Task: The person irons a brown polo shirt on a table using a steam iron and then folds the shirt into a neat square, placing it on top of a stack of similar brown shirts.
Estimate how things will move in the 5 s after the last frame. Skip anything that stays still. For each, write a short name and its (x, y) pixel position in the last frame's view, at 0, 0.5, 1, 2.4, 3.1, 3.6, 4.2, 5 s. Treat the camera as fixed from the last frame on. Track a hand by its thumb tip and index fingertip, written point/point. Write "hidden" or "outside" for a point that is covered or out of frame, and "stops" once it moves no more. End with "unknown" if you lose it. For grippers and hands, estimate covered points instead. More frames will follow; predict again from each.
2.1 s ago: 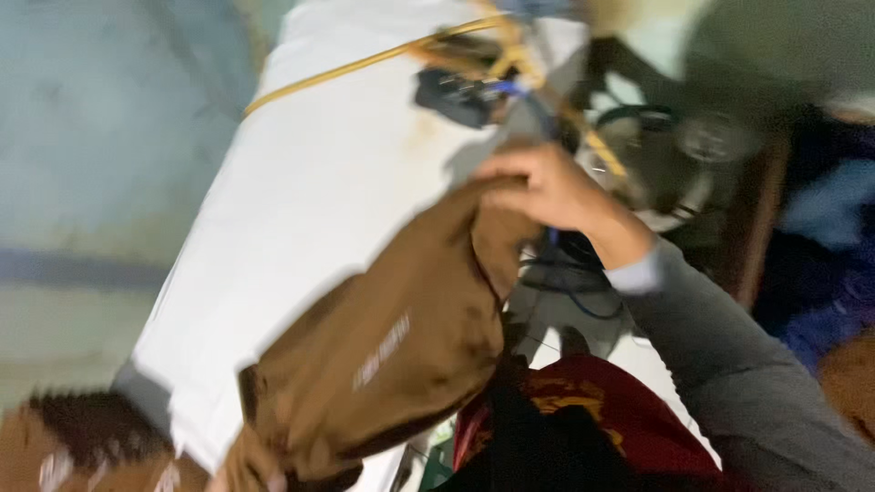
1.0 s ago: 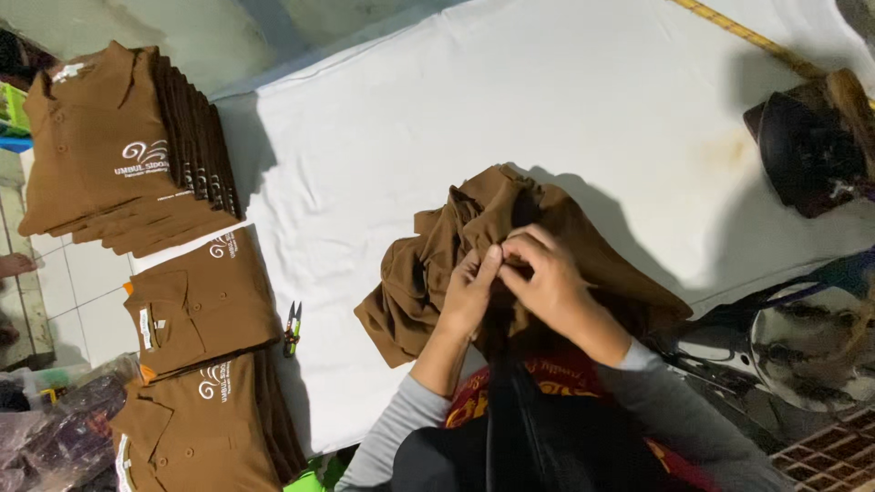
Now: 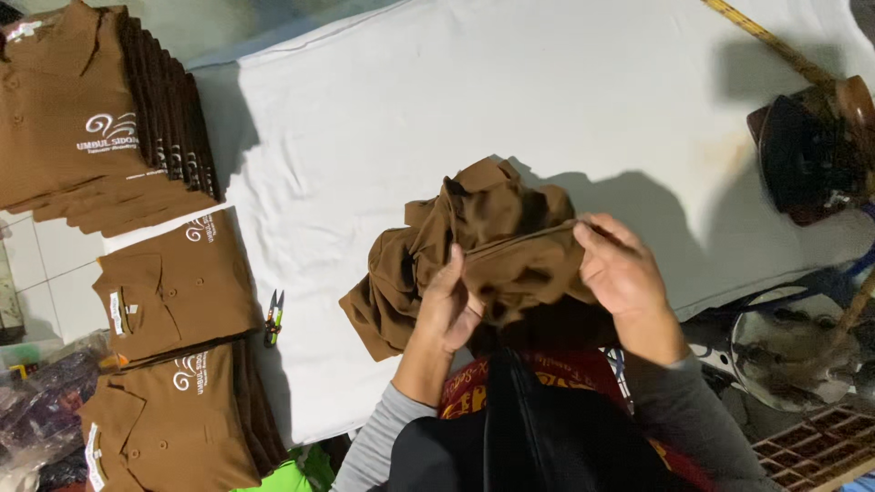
brown polo shirt: (485, 260) (472, 266) (525, 257) (514, 289) (526, 278) (500, 287) (492, 289) (518, 292)
left hand: (459, 254)/(492, 259) (476, 254)/(506, 255) (383, 291)/(356, 271) (435, 256)/(423, 237) (525, 213)/(509, 218) (423, 262)/(432, 247) (415, 253)/(428, 232) (415, 302)/(402, 289)
right hand: (576, 239)/(570, 236) (577, 244)/(571, 237) (781, 200)/(814, 185) (481, 234)/(508, 215) (525, 270)/(533, 258) (449, 262)/(464, 266) (468, 278)/(472, 269) (572, 200)/(568, 194)

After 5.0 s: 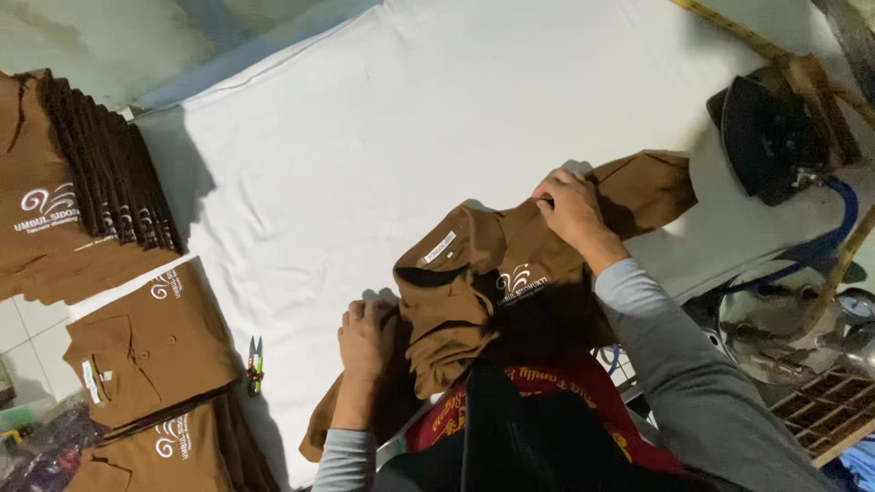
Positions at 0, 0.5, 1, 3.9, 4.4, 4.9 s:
brown polo shirt: (499, 307) (502, 310) (498, 315) outside outside (572, 165)
left hand: (396, 330)/(382, 318) (391, 342)/(375, 330) (391, 350)/(387, 348) unknown
right hand: (542, 207)/(537, 202) (595, 284)/(586, 281) (583, 279)/(578, 274) outside (817, 454)/(866, 445) (519, 356)/(491, 330)

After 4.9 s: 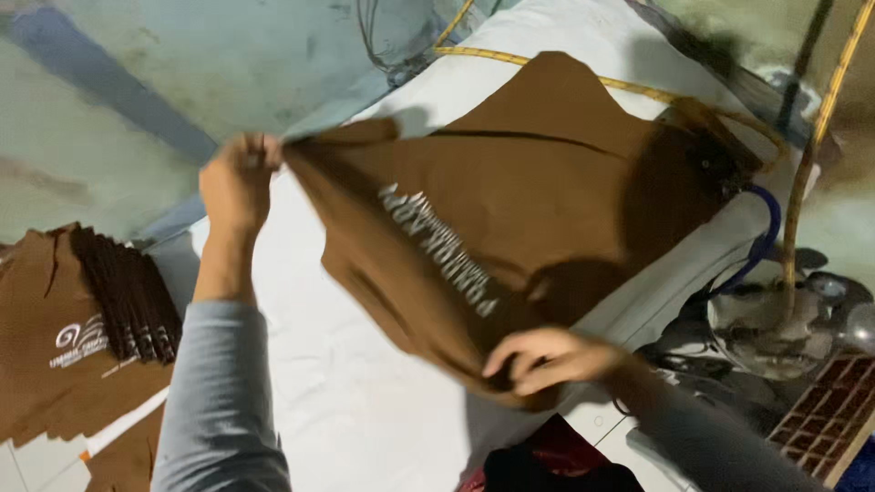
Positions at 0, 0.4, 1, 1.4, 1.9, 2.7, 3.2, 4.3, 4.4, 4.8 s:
brown polo shirt: (526, 225) (455, 263) (439, 255) (436, 271) (441, 273) (452, 285) (464, 266) (421, 280) (427, 277) (427, 271)
left hand: (273, 161)/(272, 168) (242, 277)/(233, 256) (449, 443)/(436, 422) (372, 484)/(379, 475) (392, 479)/(391, 487) outside outside (283, 365)/(301, 372) (277, 350)/(301, 358) (284, 352)/(290, 358)
right hand: (522, 397)/(494, 379) (389, 453)/(367, 437) (664, 244)/(665, 248) (654, 253)/(653, 254) (654, 249)/(658, 248) (654, 261)/(664, 252) (590, 243)/(595, 209) (434, 308)/(418, 290) stops

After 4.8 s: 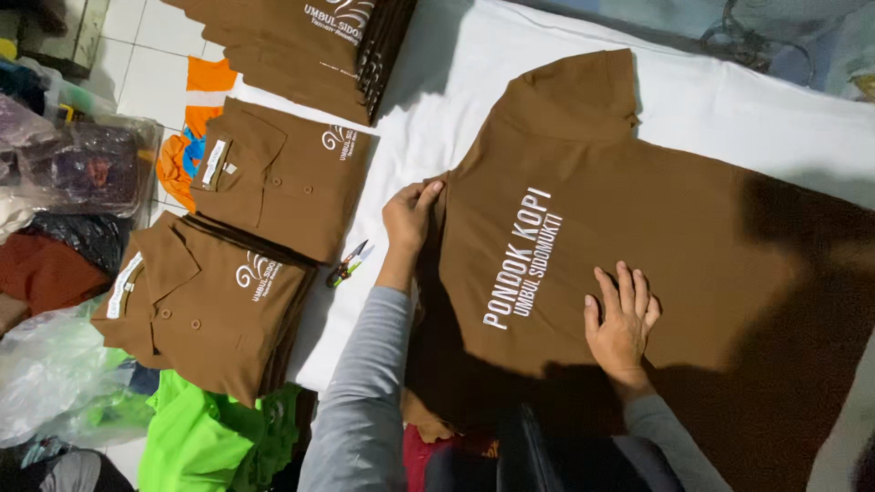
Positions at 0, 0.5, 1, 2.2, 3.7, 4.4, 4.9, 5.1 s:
brown polo shirt: (629, 280) (625, 278) (626, 277) (622, 300) (581, 297) (580, 287) (589, 293) (596, 286)
left hand: (442, 193)/(436, 201) (423, 274)/(423, 244) (426, 337)/(406, 335) (478, 158)/(461, 153) (497, 148)/(484, 126) (498, 84)/(481, 89) (503, 108)/(496, 79) (524, 185)/(523, 152)
right hand: (591, 307)/(600, 281) (593, 307)/(601, 281) (486, 315)/(474, 290) (641, 110)/(659, 107) outside outside outside outside

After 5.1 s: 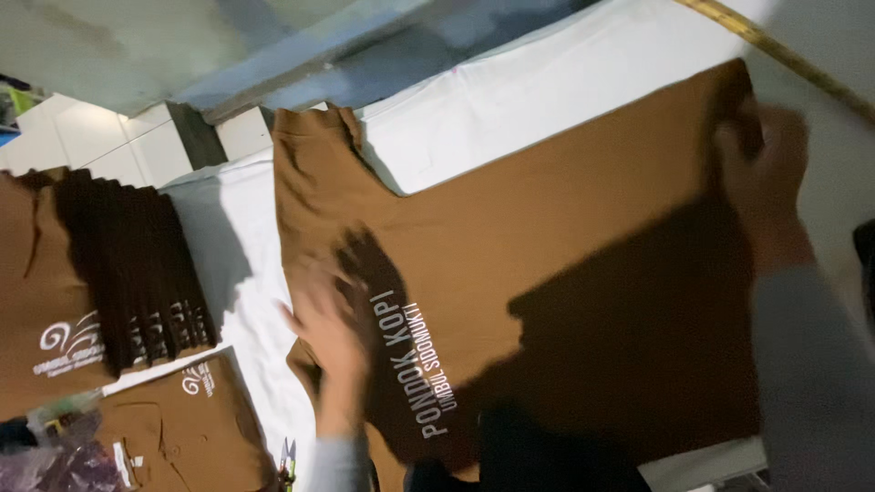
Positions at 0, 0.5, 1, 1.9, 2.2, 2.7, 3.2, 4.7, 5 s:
brown polo shirt: (513, 301) (513, 301) (500, 313) (523, 328) stops
steam iron with wooden handle: (867, 260) (867, 260) (867, 260) (867, 260) (867, 260) (867, 260) (867, 260) (709, 95) (590, 166)
left hand: (353, 308)/(326, 287) (439, 430)/(405, 402) outside outside (346, 404)/(302, 386) (350, 382)/(298, 362) (480, 376)/(426, 351) (503, 392)/(457, 360) (501, 392)/(455, 358)
right hand: (718, 149)/(739, 123) (713, 307)/(750, 265) (775, 409)/(815, 385) (671, 363)/(691, 322) (659, 358)/(677, 324) (657, 359)/(671, 324) (685, 355)/(697, 329) (739, 97)/(750, 92) (600, 192)/(590, 164)

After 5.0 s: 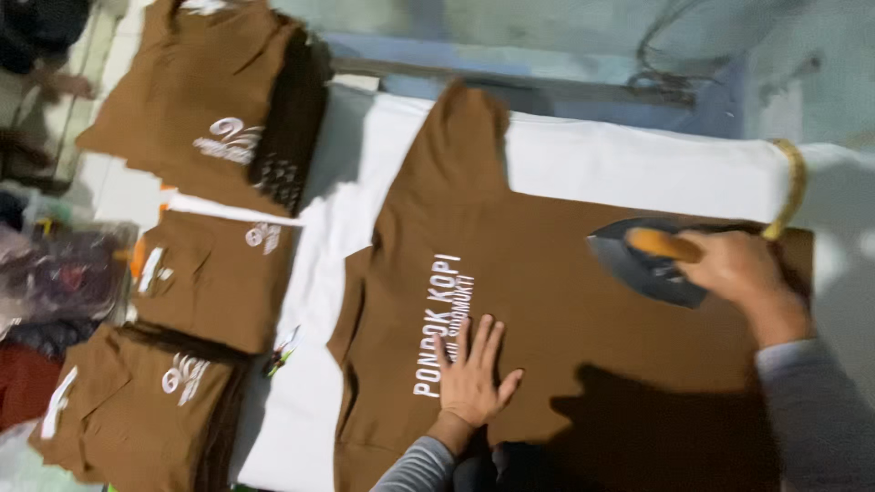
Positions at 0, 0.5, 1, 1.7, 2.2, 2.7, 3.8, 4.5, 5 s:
brown polo shirt: (554, 342) (554, 342) (554, 342) (555, 346) (558, 344) (528, 332) (551, 337) (524, 323) (518, 316)
steam iron with wooden handle: (656, 260) (381, 218) (637, 323) (597, 331) (393, 273) (567, 352) (422, 408) (630, 462) outside
left hand: (523, 378)/(500, 330) (515, 376)/(498, 334) (475, 399)/(467, 365) (338, 340)/(344, 343) (351, 340)/(344, 343) (333, 341)/(323, 338) (356, 446)/(344, 449) (335, 479)/(327, 479) outside
right hand: (677, 269)/(677, 246) (388, 220)/(386, 213) (669, 329)/(667, 318) (625, 340)/(629, 324) (392, 278)/(396, 272) (551, 357)/(556, 359) (428, 434)/(425, 411) (626, 478)/(619, 469) outside

